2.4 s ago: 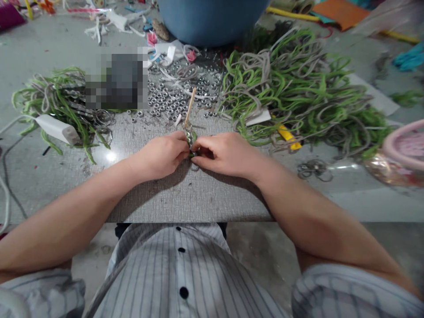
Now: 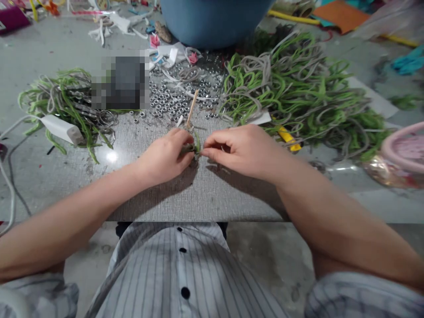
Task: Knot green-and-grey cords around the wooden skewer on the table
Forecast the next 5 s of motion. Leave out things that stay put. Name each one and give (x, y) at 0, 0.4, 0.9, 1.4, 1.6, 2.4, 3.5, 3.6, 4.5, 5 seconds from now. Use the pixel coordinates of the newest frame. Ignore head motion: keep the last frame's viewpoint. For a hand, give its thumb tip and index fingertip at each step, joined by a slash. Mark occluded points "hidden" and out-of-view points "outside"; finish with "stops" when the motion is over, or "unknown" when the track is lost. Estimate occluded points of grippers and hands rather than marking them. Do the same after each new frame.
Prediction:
left hand: (188, 153)/(192, 148) (189, 155)/(193, 130) (190, 166)/(192, 131) (189, 171)/(192, 131) (188, 170)/(192, 132) (194, 168)/(186, 130) (193, 171)/(187, 133) (193, 171)/(188, 133) (192, 159)/(184, 129) (188, 161)/(169, 124)
right hand: (201, 152)/(204, 155) (199, 153)/(194, 142) (195, 159)/(188, 140) (192, 164)/(189, 134) (195, 166)/(190, 132) (193, 163)/(191, 130) (202, 145)/(191, 134) (205, 140)/(189, 134) (191, 160)/(197, 127) (200, 159)/(219, 124)

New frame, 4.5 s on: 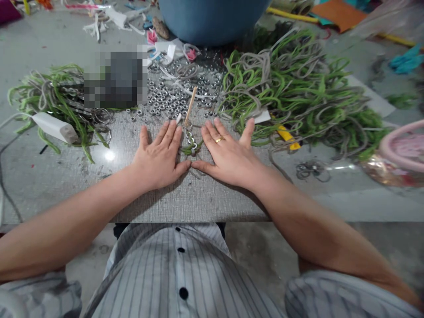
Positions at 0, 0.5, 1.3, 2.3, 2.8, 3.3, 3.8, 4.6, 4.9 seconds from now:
knotted green-and-grey cord with metal beads: (191, 146) (190, 146) (192, 148) (193, 151) (193, 152) (193, 152) (195, 154) (191, 154) (190, 155)
left hand: (190, 158)/(182, 128) (186, 160)/(167, 122) (175, 156)/(184, 150) (192, 159)/(178, 153) (185, 160)/(179, 154) (180, 160)/(175, 160) (178, 163)/(175, 158) (173, 167)/(169, 172) (173, 172)/(167, 177)
right hand: (189, 159)/(195, 126) (198, 158)/(218, 123) (199, 148)/(195, 152) (199, 157)/(198, 156) (200, 160)/(201, 160) (200, 160)/(201, 160) (203, 165)/(208, 168) stops

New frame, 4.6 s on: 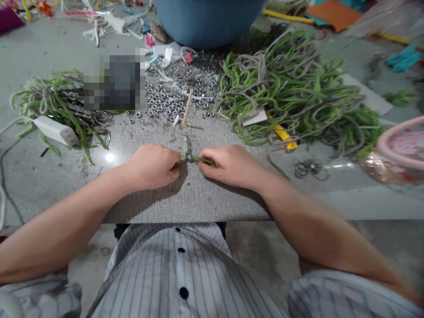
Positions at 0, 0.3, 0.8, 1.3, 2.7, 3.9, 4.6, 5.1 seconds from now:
knotted green-and-grey cord with metal beads: (189, 155) (188, 155) (189, 152) (189, 153) (191, 154) (190, 154) (191, 154) (204, 103)
left hand: (172, 167)/(168, 173) (171, 173)/(165, 178) (177, 156)/(171, 156) (166, 159)/(177, 154) (180, 157)/(174, 153) (165, 159)/(180, 155) (186, 158)/(183, 163) (191, 155)/(196, 131)
right hand: (203, 165)/(207, 170) (202, 166)/(206, 169) (199, 155)/(195, 155) (204, 157)/(189, 152) (196, 156)/(199, 160) (208, 158)/(190, 154) (193, 152)/(190, 158) (221, 92)/(222, 102)

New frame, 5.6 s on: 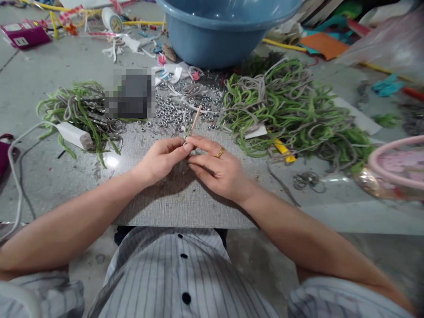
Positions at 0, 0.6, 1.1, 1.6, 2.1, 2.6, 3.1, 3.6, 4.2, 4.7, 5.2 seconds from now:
knotted green-and-grey cord with metal beads: (187, 146) (113, 104) hidden hidden hidden hidden hidden hidden hidden hidden hidden
green cord: hidden hidden hidden hidden (281, 112) (204, 142) (193, 160) (189, 123) (194, 114) (186, 135) (186, 135)
grey cord: hidden hidden hidden hidden hidden (235, 135) (234, 139) (211, 159) (212, 159) (210, 158) (199, 150)
right hand: (193, 165)/(183, 165) (196, 159)/(186, 153) (198, 155)/(188, 151) (276, 112)/(271, 109) (283, 103)/(277, 109) (199, 154)/(194, 156) (199, 158)/(193, 159) (213, 137)/(209, 139) (266, 103)/(258, 108) (215, 163)/(221, 158) (200, 156)/(201, 160)

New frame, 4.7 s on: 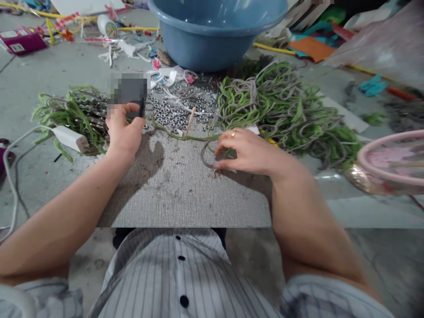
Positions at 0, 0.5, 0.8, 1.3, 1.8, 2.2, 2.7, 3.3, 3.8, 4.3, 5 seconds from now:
grey cord: (205, 159) (194, 150) (187, 157) (193, 149) (189, 146) (191, 141) (191, 141) (190, 141) stops
green cord: (233, 147) (233, 147) (233, 147) (233, 147) (217, 151) (222, 133) hidden hidden hidden hidden hidden
left hand: (173, 140)/(174, 132) (178, 156)/(189, 133) (191, 172)/(200, 150) (160, 140)/(165, 139) (153, 140)/(158, 126) (154, 141)/(161, 130) (152, 141)/(160, 130) (155, 137)/(161, 135) (158, 133)/(160, 118) (160, 135)/(163, 126) (180, 150)/(181, 156)
right hand: (211, 164)/(216, 158) (195, 156)/(196, 161) (187, 164)/(185, 166) (229, 128)/(227, 129) (221, 140)/(223, 138) (231, 133)/(235, 135) (297, 100)/(315, 74) (228, 125)/(222, 126) (215, 131)/(212, 125) (226, 124)/(219, 123) (210, 141)/(203, 146)

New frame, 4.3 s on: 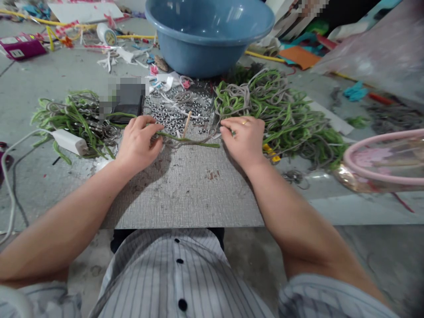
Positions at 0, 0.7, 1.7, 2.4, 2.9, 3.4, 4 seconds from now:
grey cord: (187, 144) (185, 144) (166, 141) (174, 143) stops
thin white strand: hidden hidden hidden hidden (197, 166) (193, 167) (197, 158)
left hand: (158, 137)/(162, 129) (177, 152)/(179, 158) (177, 165)/(165, 173) (166, 206)/(154, 204) (173, 196)/(161, 197) (186, 186)/(180, 187) (193, 177)/(180, 182)
right hand: (222, 127)/(215, 126) (206, 143)/(200, 149) (204, 149)/(195, 148) (260, 105)/(266, 91) (232, 131)/(213, 134) (208, 153)/(201, 158) (212, 144)/(206, 149)

